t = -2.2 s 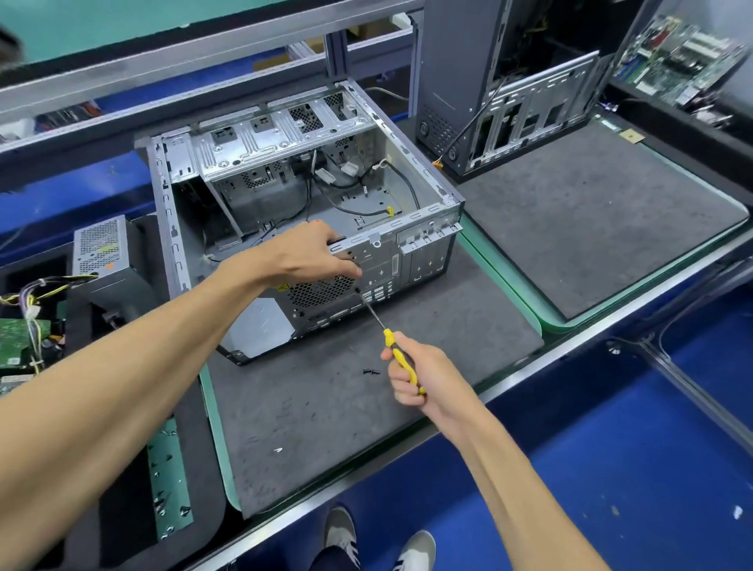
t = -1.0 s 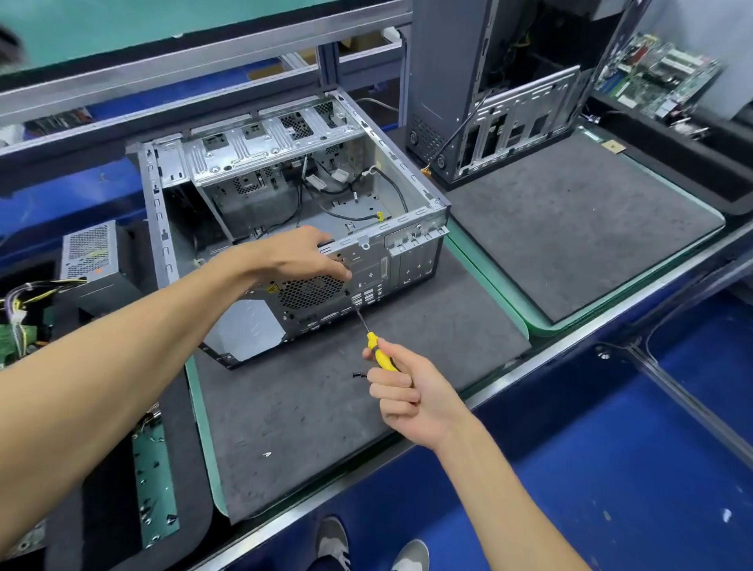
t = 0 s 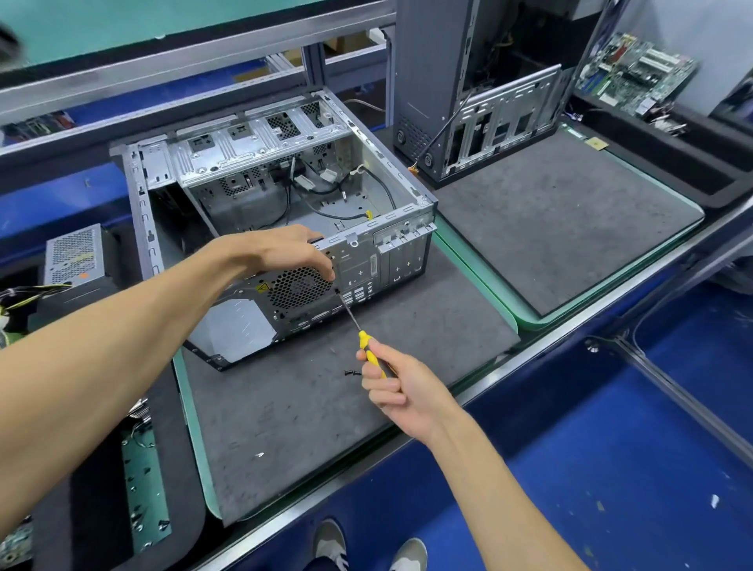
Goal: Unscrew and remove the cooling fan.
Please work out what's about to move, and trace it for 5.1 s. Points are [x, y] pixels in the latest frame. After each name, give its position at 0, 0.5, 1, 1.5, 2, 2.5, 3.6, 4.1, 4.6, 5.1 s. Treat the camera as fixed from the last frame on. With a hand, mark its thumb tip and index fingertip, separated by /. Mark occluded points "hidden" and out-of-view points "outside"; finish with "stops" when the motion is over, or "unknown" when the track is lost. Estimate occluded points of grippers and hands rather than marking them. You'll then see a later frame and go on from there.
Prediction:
left hand: [338, 275]/[330, 269] [338, 275]/[332, 273] [341, 272]/[330, 246] [339, 276]/[330, 253] [339, 273]/[332, 252] [338, 273]/[328, 248] [338, 273]/[331, 246] [337, 272]/[331, 252] [337, 274]/[329, 265] [337, 275]/[327, 271]
right hand: [369, 342]/[359, 358] [369, 343]/[353, 358] [366, 329]/[366, 369] [366, 345]/[355, 364] [371, 341]/[383, 361] unknown

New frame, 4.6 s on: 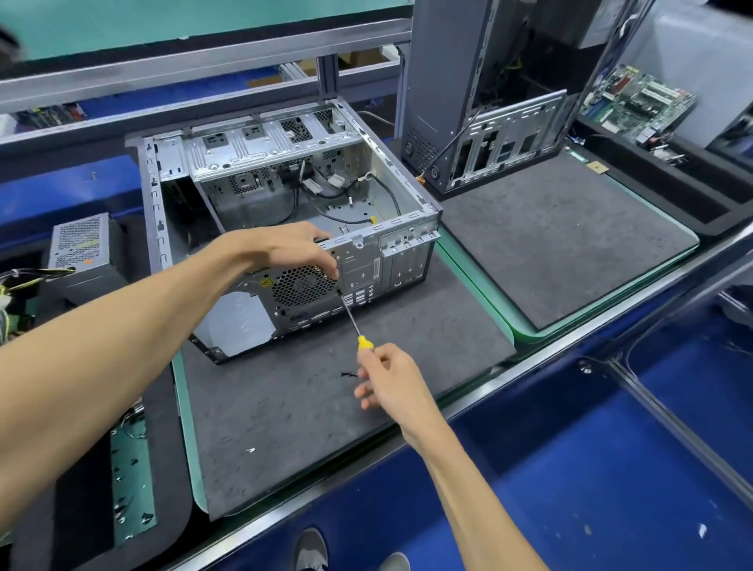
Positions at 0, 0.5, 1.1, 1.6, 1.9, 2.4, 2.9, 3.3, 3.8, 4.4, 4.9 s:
yellow and black screwdriver: [365, 344] [367, 340] [397, 338] [371, 311] [377, 307] [374, 347] [311, 384] [309, 374] [312, 354] [299, 342] [295, 342]
small black screw: hidden hidden [338, 295] [340, 295] [340, 298] [376, 324] stops
left hand: [341, 274]/[333, 266] [341, 275]/[331, 271] [341, 274]/[331, 273] [340, 277]/[327, 269] [340, 276]/[328, 270] [357, 258]/[319, 269] [295, 295]/[274, 288] [293, 295]/[269, 290] [293, 292]/[272, 287] [288, 293]/[273, 290] [287, 293]/[275, 290]
right hand: [363, 350]/[360, 362] [366, 339]/[367, 351] [370, 336]/[362, 337] [339, 296]/[331, 309] [341, 299]/[335, 305] [367, 347]/[353, 358] [317, 387]/[298, 407] [314, 375]/[295, 393] [296, 351]/[284, 347] [295, 326]/[275, 342] [287, 319]/[267, 327]

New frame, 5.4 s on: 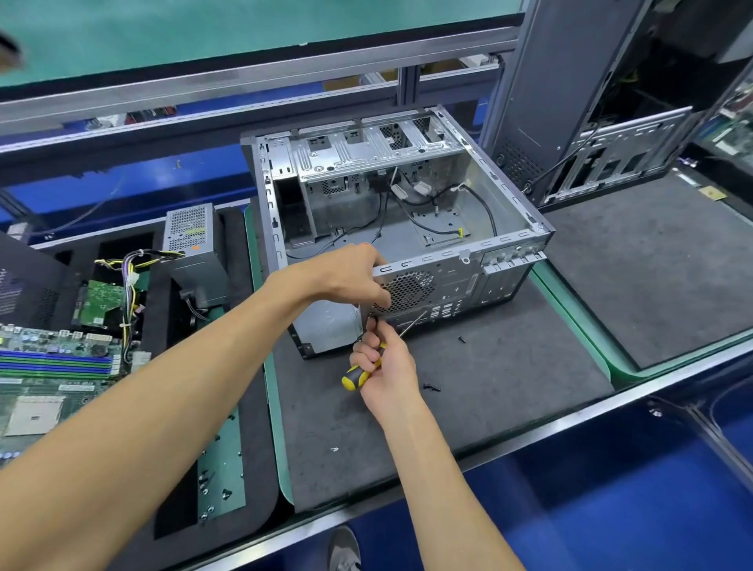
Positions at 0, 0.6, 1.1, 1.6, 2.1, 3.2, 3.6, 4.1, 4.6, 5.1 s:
yellow and black screwdriver: [381, 351] [385, 386] [392, 379] [394, 375] [395, 380] [389, 360] [397, 374] [399, 376] [407, 372] [399, 369]
left hand: [385, 301]/[370, 292] [390, 302]/[384, 296] [389, 300]/[382, 297] [390, 300]/[381, 296] [389, 300]/[379, 295] [391, 299]/[379, 294] [393, 300]/[386, 294] [394, 301]/[381, 296] stops
right hand: [374, 318]/[366, 328] [386, 362]/[362, 360] [389, 358]/[365, 352] [394, 355]/[367, 350] [393, 360]/[365, 359] [394, 357]/[382, 385] [393, 368]/[379, 365] [401, 365]/[398, 384] [408, 376]/[402, 383] [406, 368]/[397, 390]

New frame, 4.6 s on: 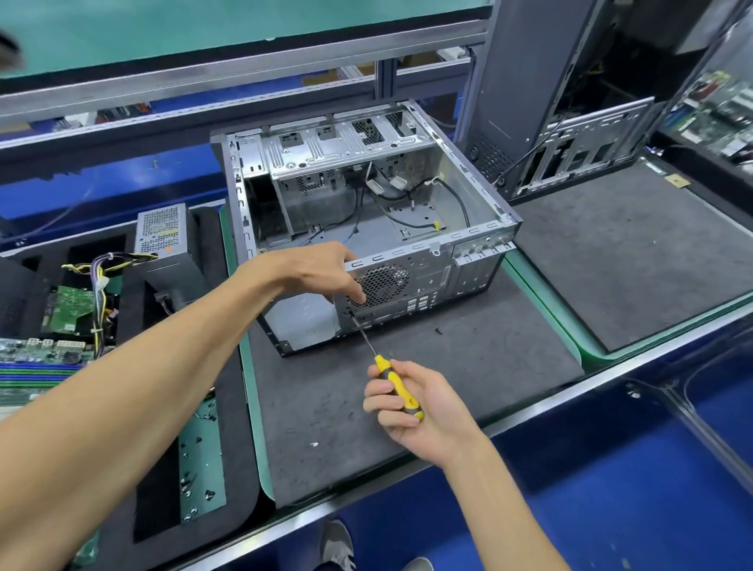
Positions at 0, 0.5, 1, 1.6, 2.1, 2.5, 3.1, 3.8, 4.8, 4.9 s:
yellow and black screwdriver: [382, 365] [375, 362] [377, 367] [374, 365] [377, 366] [380, 366] [373, 372] [388, 405] [395, 358] [416, 361]
left hand: [367, 295]/[355, 289] [366, 295]/[351, 288] [368, 294]/[351, 291] [365, 295]/[346, 281] [366, 294]/[353, 288] [365, 296]/[353, 288] [365, 296]/[351, 290] [366, 294]/[355, 288] [386, 289]/[365, 275] [391, 282]/[369, 264]
right hand: [383, 369]/[377, 375] [381, 361]/[374, 383] [378, 373]/[370, 384] [371, 368]/[378, 389] [376, 372]/[367, 385] [391, 367]/[368, 391] [363, 380]/[367, 393] [376, 402]/[373, 406] [365, 331]/[360, 342] [382, 339]/[381, 351]

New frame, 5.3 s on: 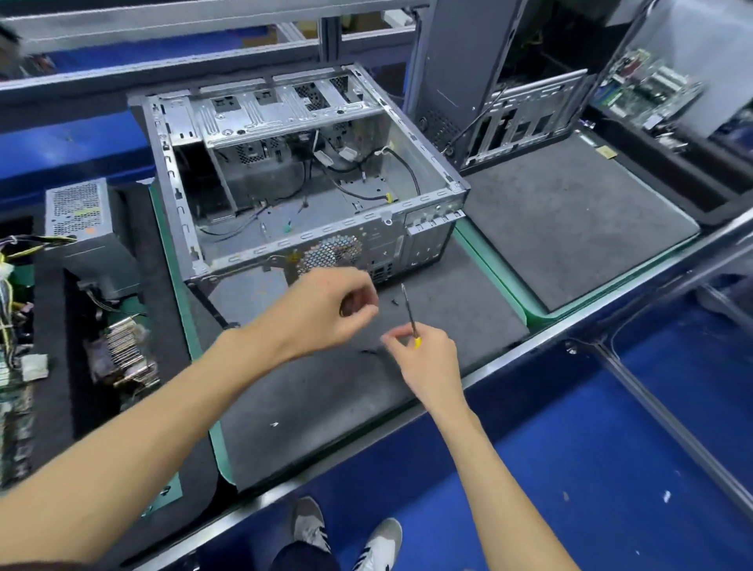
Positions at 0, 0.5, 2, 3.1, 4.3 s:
yellow and black screwdriver: [416, 339] [416, 351] [388, 318] [168, 447] [372, 140]
left hand: [372, 306]/[369, 304] [367, 349]/[371, 350] [367, 296]/[374, 300] [110, 457]/[140, 447] [343, 227]/[349, 222]
right hand: [385, 335]/[387, 342] [386, 345]/[390, 354] [359, 309]/[355, 297] [125, 443]/[135, 459] [372, 143]/[359, 146]

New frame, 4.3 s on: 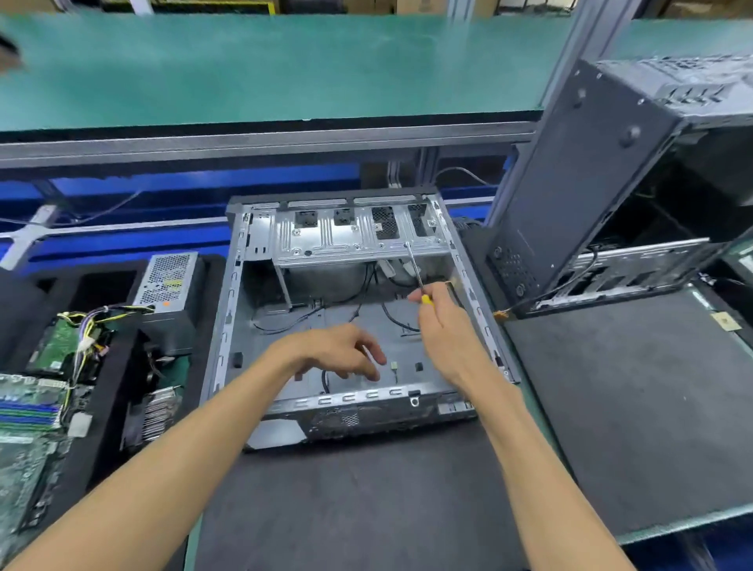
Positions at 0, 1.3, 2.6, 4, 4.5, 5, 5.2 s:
yellow and black screwdriver: [425, 298] [410, 317] [436, 285] [150, 461] [195, 488] [322, 477] [345, 494]
black cooling fan: hidden [396, 368] [397, 231] [53, 570] [72, 557] hidden hidden
left hand: [376, 373]/[384, 366] [397, 377]/[384, 376] [337, 273]/[351, 283] [83, 518]/[110, 482] [127, 436]/[140, 436] [239, 352]/[235, 348] [235, 349]/[238, 364]
right hand: [424, 302]/[410, 301] [405, 317]/[398, 321] [411, 252]/[404, 270] [134, 456]/[129, 468] [185, 482]/[169, 489] [309, 485]/[314, 491] [345, 499]/[329, 475]

